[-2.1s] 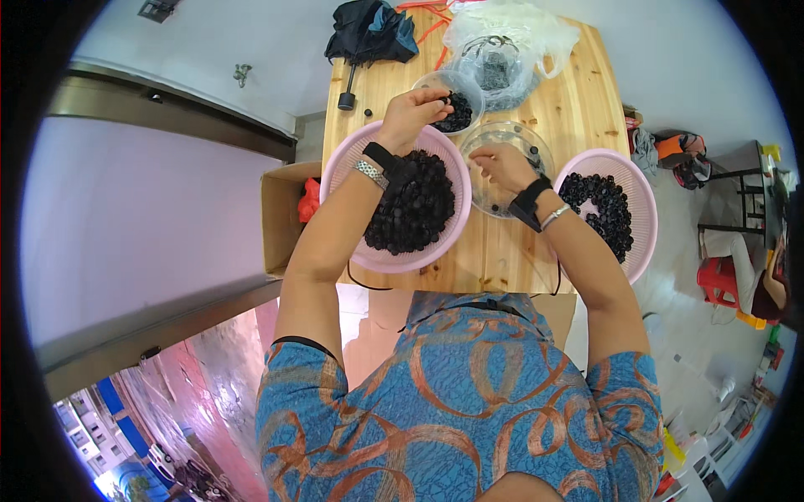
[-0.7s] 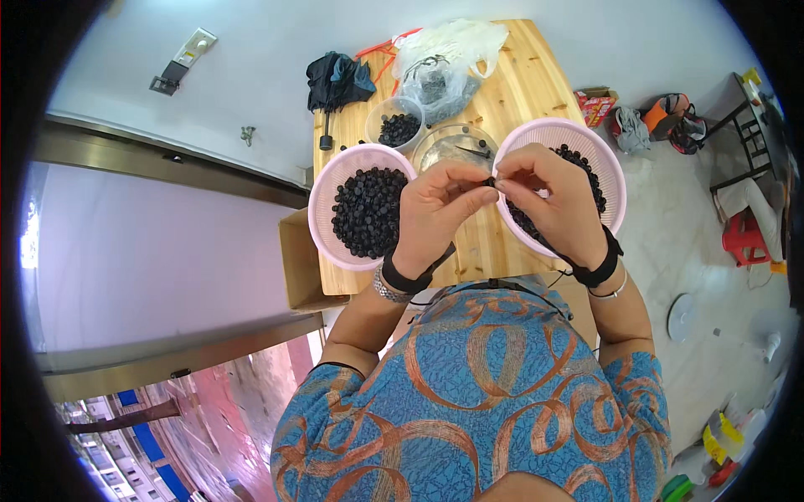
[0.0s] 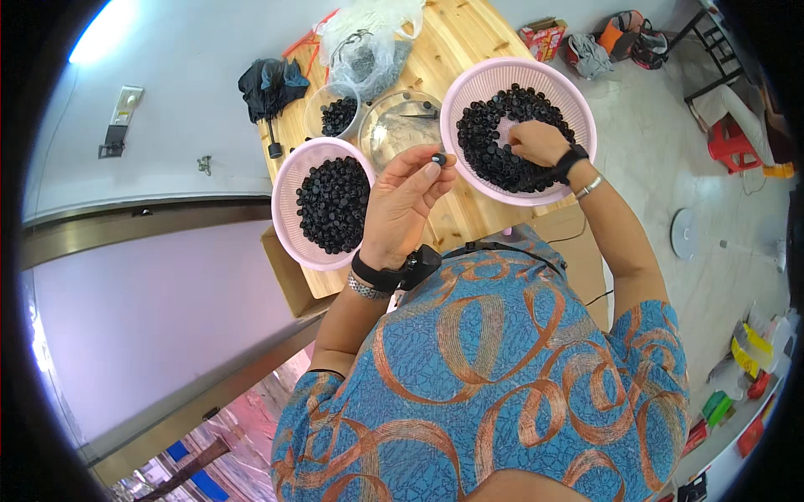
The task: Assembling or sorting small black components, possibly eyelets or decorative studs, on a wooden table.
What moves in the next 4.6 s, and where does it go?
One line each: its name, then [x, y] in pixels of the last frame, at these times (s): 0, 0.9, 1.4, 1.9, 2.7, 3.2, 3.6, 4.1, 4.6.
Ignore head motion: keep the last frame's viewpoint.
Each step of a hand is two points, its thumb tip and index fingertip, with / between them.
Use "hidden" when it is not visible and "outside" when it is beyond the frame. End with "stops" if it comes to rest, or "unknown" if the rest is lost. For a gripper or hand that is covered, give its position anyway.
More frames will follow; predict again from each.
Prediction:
small black plastic insert: [438, 159] [440, 163] [442, 167] [448, 162] [458, 171] [449, 167] [444, 166] [462, 151] [450, 154]
small black plastic cap: hidden hidden hidden [459, 171] [464, 187] [456, 184] [447, 185] [414, 162] [415, 161]
left hand: [430, 170]/[435, 150] [430, 172]/[436, 156] [435, 175]/[439, 159] [442, 174]/[446, 154] [446, 184]/[457, 156] [442, 180]/[446, 153] [424, 174]/[437, 154] [390, 167]/[403, 145] [398, 175]/[411, 145]
right hand: [518, 147]/[517, 144] [495, 157]/[490, 149] [490, 157]/[489, 153] [473, 172]/[469, 162] [470, 173]/[453, 164] [463, 169]/[448, 158] [457, 168]/[439, 158] [472, 157]/[463, 141] [467, 156]/[447, 137]

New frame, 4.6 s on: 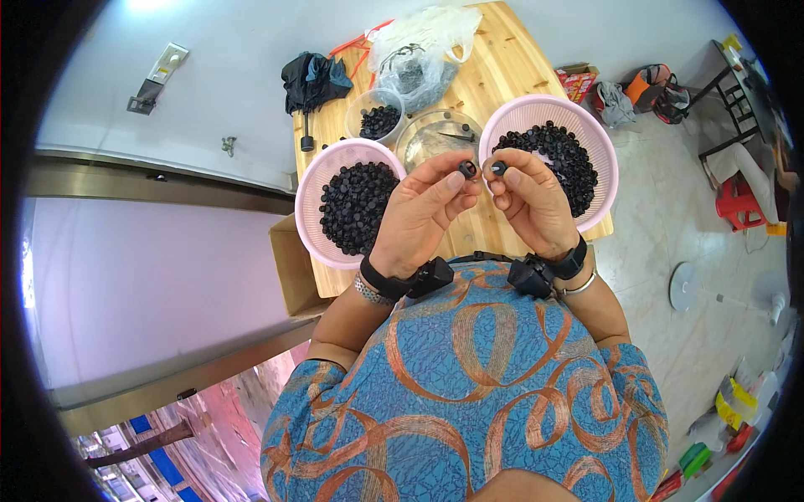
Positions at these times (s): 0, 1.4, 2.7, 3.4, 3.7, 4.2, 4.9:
small black plastic insert: [499, 168] [516, 161] [468, 171] [467, 176] [464, 173] stops
left hand: [450, 177]/[465, 154] [458, 181]/[467, 158] [437, 170]/[457, 156] [443, 177]/[457, 162] [443, 177]/[455, 162] [435, 176]/[451, 160] [432, 170]/[453, 155]
right hand: [513, 173]/[498, 153] [520, 171]/[509, 148] [473, 185]/[480, 171] [476, 187]/[485, 177] [477, 182]/[481, 170] [478, 183]/[478, 164] [480, 180]/[480, 160]

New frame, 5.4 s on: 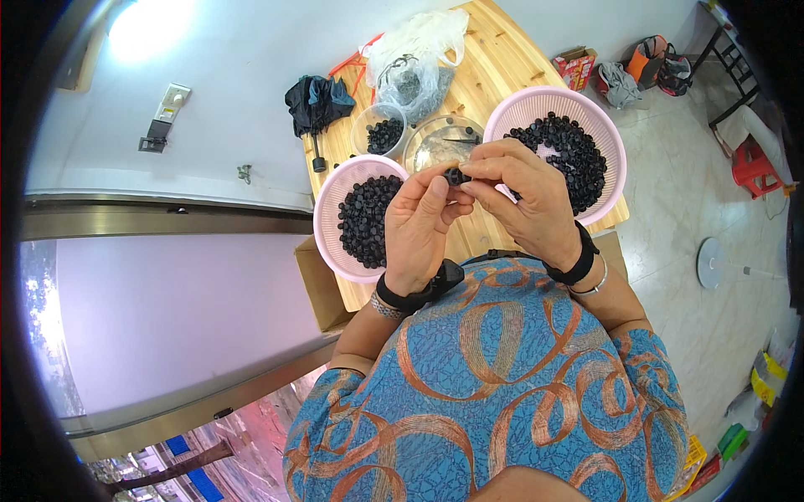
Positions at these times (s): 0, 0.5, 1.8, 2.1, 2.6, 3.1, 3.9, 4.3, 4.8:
small black plastic insert: [462, 177] [460, 182] [468, 209] [473, 212] [422, 182] hidden hidden hidden hidden
small black plastic cap: [454, 177] [456, 182] [464, 209] [470, 212] [422, 182] hidden hidden hidden hidden
left hand: [432, 183]/[450, 163] [444, 189]/[452, 171] [455, 213]/[476, 199] [451, 210]/[483, 202] [411, 189]/[422, 175] [343, 173]/[346, 161] [400, 142]/[398, 139] [378, 129]/[378, 123] [342, 188]/[342, 176]
right hand: [475, 187]/[475, 168] [479, 191]/[476, 179] [472, 226]/[478, 199] [480, 226]/[493, 204] [493, 206]/[498, 186] [527, 191]/[534, 186] [480, 173]/[490, 165] [449, 179]/[451, 172] [437, 182]/[437, 180]

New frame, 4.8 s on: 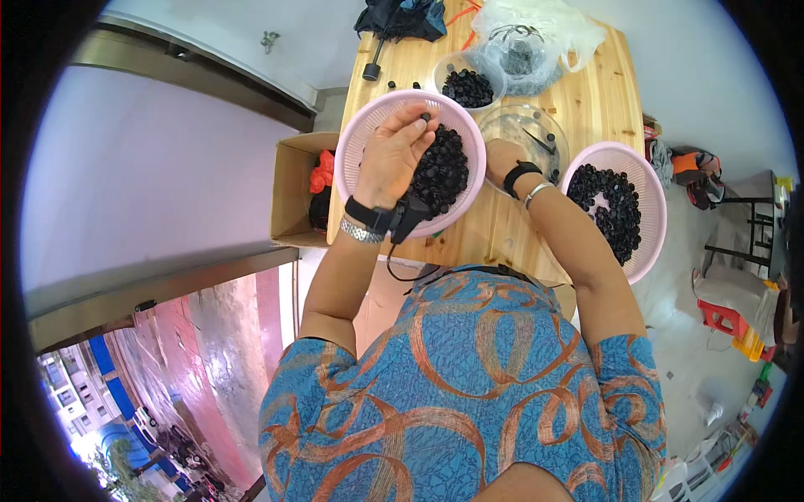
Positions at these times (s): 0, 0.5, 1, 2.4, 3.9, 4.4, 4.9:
small black plastic insert: [426, 118] [483, 151] [553, 172] [604, 246] [653, 289] [668, 304] [667, 279]
left hand: [418, 122]/[424, 109] [471, 156]/[481, 138] [541, 175]/[550, 160] [591, 246]/[599, 236] [615, 249]/[622, 241] [581, 208]/[586, 205] [580, 211]/[582, 207]
right hand: [487, 159]/[487, 157] [537, 144]/[530, 138] [616, 185]/[605, 169] [619, 253]/[618, 245] [648, 296]/[656, 287] [665, 311]/[672, 303] [666, 287]/[671, 274]

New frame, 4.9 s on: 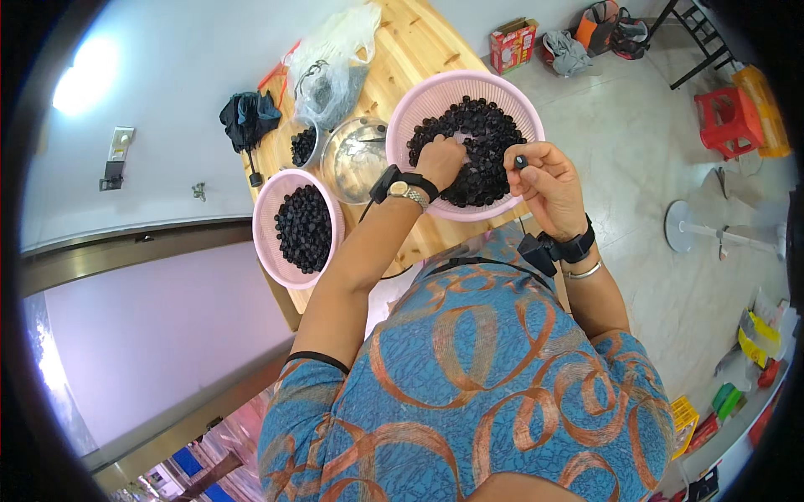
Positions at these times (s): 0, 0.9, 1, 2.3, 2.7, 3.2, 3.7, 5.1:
small black plastic insert: [520, 162] [504, 155] [502, 155] [331, 225] [324, 229] [330, 232] [334, 223] [344, 203]
small black plastic cap: hidden [427, 155] [425, 156] [323, 216] [318, 222] [321, 232] [319, 223] [331, 202]
left hand: [458, 163]/[459, 157] [426, 166]/[425, 149] [424, 167]/[422, 150] [320, 232]/[317, 204] [315, 237]/[310, 210] [322, 243]/[318, 216] [318, 234]/[315, 209] [323, 213]/[327, 184]
right hand: [527, 170]/[521, 152] [513, 164]/[501, 138] [511, 165]/[498, 139] [337, 236]/[331, 217] [334, 242]/[331, 224] [336, 244]/[332, 229] [338, 239]/[336, 220] [345, 216]/[350, 203]

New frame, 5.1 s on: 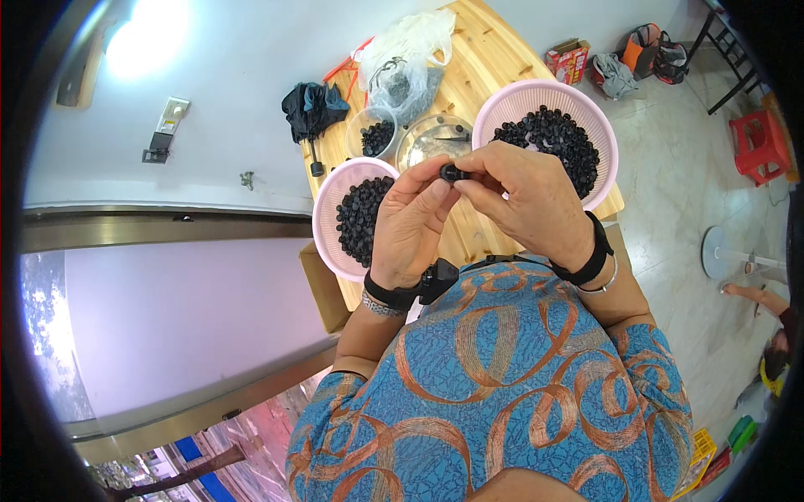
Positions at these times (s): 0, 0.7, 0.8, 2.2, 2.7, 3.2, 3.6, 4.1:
small black plastic insert: [464, 174] [462, 176] [460, 177] [469, 210] [468, 204] [467, 194] [462, 191] [454, 191]
small black plastic cap: [450, 172] [452, 176] [451, 177] [465, 210] [465, 204] [465, 194] [461, 191] [453, 191]
left hand: [433, 185]/[439, 157] [445, 193]/[443, 163] [444, 195]/[441, 166] [453, 219]/[454, 200] [456, 213]/[462, 196] [449, 199]/[460, 179] [451, 201]/[476, 198] [438, 196]/[461, 216]
right hand: [470, 184]/[478, 172] [470, 184]/[478, 172] [470, 188]/[478, 174] [476, 223]/[471, 191] [474, 222]/[481, 199] [473, 207]/[481, 189] [470, 205]/[475, 186] [460, 206]/[468, 196]

